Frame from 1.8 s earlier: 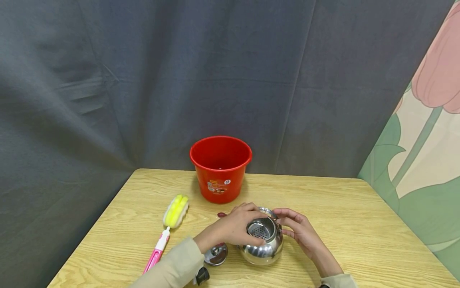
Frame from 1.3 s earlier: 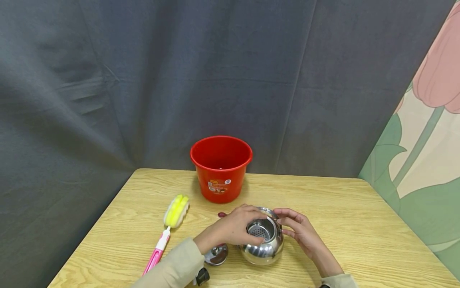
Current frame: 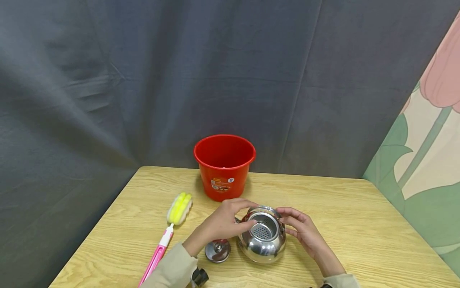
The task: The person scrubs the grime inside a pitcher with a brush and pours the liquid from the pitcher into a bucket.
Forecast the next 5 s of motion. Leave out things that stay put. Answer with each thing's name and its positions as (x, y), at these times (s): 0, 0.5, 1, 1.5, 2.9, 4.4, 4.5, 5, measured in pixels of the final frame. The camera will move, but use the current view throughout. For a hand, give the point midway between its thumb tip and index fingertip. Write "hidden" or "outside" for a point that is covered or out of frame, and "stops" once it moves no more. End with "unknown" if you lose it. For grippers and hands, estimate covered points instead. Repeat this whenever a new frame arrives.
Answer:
round steel teapot lid: (218, 250) (218, 250) (218, 250) (218, 250) (219, 249) (220, 247) (220, 246) (219, 240)
left hand: (263, 215) (250, 213) (235, 215) (228, 226) (225, 249) (226, 248) (225, 247) (224, 241)

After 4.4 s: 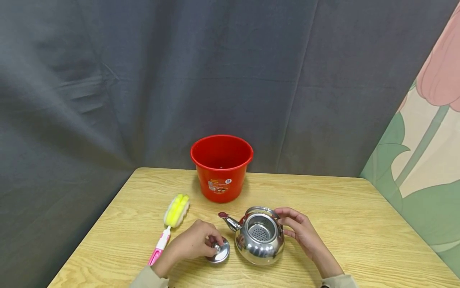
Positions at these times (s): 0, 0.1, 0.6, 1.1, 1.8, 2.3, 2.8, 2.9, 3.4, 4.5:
round steel teapot lid: (218, 250) (218, 249) (217, 243) (220, 229) (236, 219) (253, 218) (261, 221) (262, 222) (264, 226) hidden
left hand: (224, 250) (223, 249) (222, 243) (226, 230) (243, 218) (259, 216) (269, 220) (271, 221) (272, 225) unknown

